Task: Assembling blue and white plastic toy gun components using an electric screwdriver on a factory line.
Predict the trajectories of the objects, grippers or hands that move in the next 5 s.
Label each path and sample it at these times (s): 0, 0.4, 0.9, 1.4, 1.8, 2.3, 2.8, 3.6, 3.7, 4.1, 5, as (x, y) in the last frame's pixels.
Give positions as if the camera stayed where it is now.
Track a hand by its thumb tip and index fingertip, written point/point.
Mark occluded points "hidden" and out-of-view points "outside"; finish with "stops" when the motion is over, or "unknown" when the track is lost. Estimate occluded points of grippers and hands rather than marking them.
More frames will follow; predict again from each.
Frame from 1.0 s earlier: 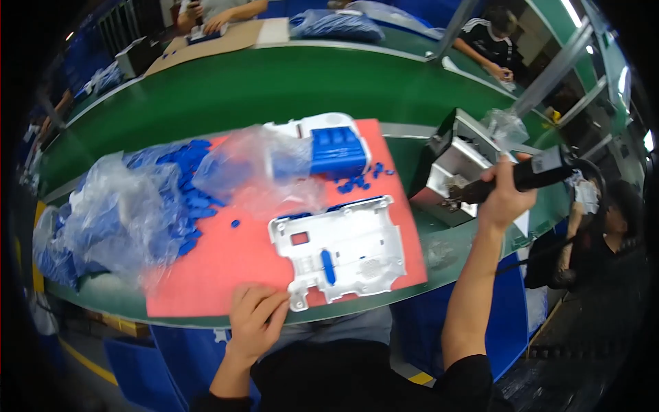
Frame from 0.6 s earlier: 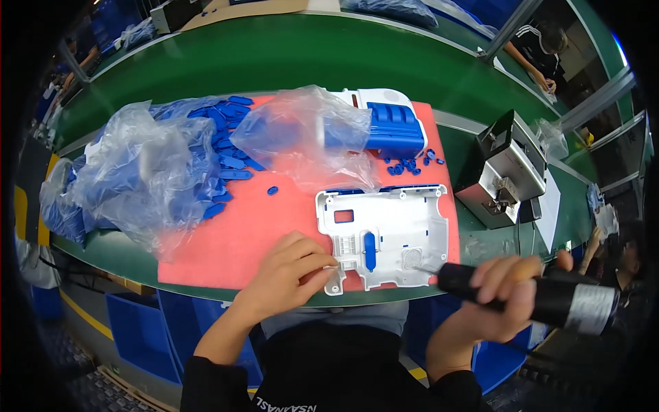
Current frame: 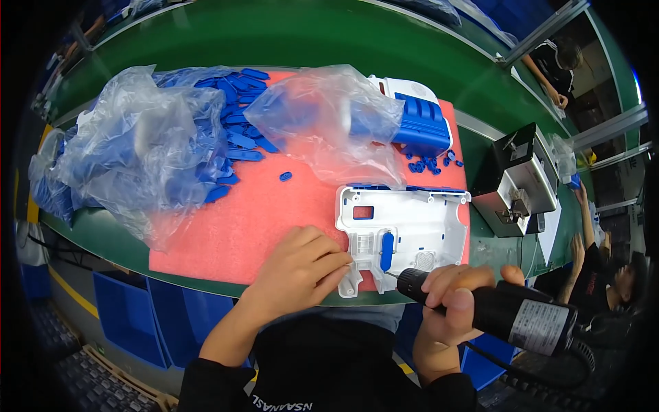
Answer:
black electric screwdriver: (489, 309) (475, 335) (566, 290) (554, 246) (560, 237) (550, 175) stops
white and blue toy gun shell with blue lever: (404, 239) (404, 238) (393, 232) (416, 251) (410, 231) (364, 53) (99, 130) outside outside outside hidden
clear plastic bag: (144, 149) (144, 149) (144, 149) (144, 149) (144, 149) (144, 149) (144, 149) (206, 12) outside (317, 3) outside
clear plastic bag: (327, 124) (327, 124) (327, 124) (327, 124) (327, 124) (327, 124) (327, 124) (327, 124) (327, 124) (327, 124) (337, 141)
left hand: (342, 268)/(346, 261) (344, 269)/(343, 267) (327, 263)/(326, 260) (544, 155)/(540, 141) (390, 294)/(395, 273) (321, 158)/(331, 139) (128, 207)/(129, 190) (131, 25)/(134, 22) unknown
right hand: (461, 297)/(511, 258) (427, 311)/(472, 300) (575, 277)/(588, 256) (540, 238)/(547, 241) (540, 241)/(562, 244) (453, 225)/(463, 207) (392, 249)/(397, 226) (446, 271)/(445, 268) (444, 274)/(444, 271) (437, 272)/(440, 270) (391, 136)/(393, 101)

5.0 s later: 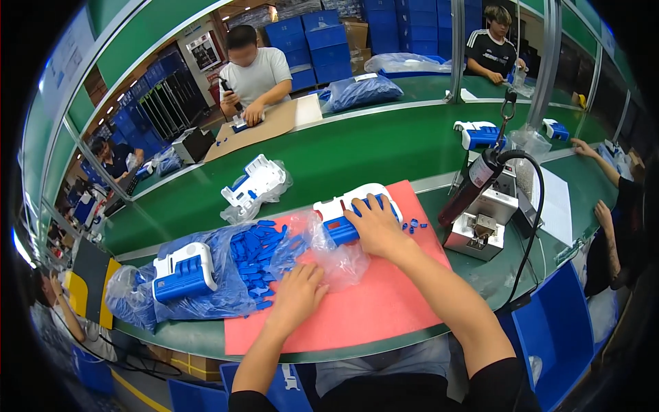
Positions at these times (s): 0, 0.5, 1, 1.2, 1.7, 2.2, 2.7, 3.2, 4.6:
white and blue toy gun shell: (356, 214) (362, 160) (382, 311) (395, 307) (392, 303) (382, 304) stops
white and blue toy gun shell: (479, 135) (479, 135) (479, 135) (479, 135) (479, 135) (479, 135) (479, 135) (479, 135) (321, 102)
clear plastic bag: (324, 252) (330, 232) (318, 234) stops
small blue oval button: (298, 284) (298, 284) (298, 284) (298, 284) (298, 284) (299, 287) (362, 335) hidden hidden
left hand: (325, 288)/(322, 270) (325, 260)/(315, 245) (358, 345)/(351, 324) (369, 340)/(362, 324) (355, 331)/(349, 323) (306, 291)/(302, 286) (359, 337)/(361, 328) (343, 333)/(345, 330) (258, 131)/(269, 99)
right hand: (362, 232)/(350, 209) (393, 175)/(390, 154) (375, 280)/(366, 273) (391, 261)/(385, 250) (412, 272)/(411, 258) (393, 276)/(390, 266) (375, 334)/(371, 325) (373, 317)/(372, 314) (460, 285)/(460, 286)

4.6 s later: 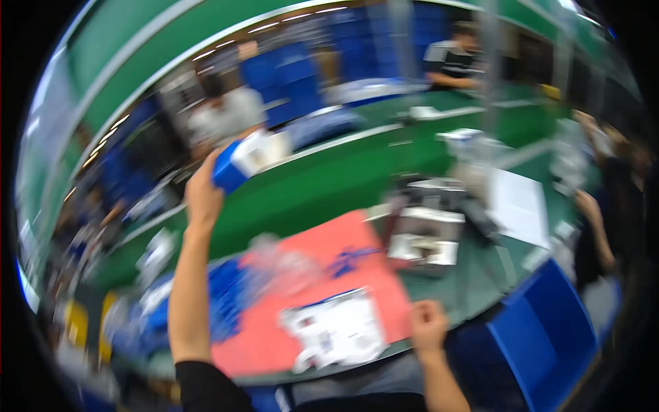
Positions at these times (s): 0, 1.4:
white and blue toy gun shell: (247, 160) (110, 321)
left hand: (212, 184)/(217, 155) (119, 334)/(108, 317)
right hand: (418, 307)/(418, 307) (432, 302)/(448, 282)

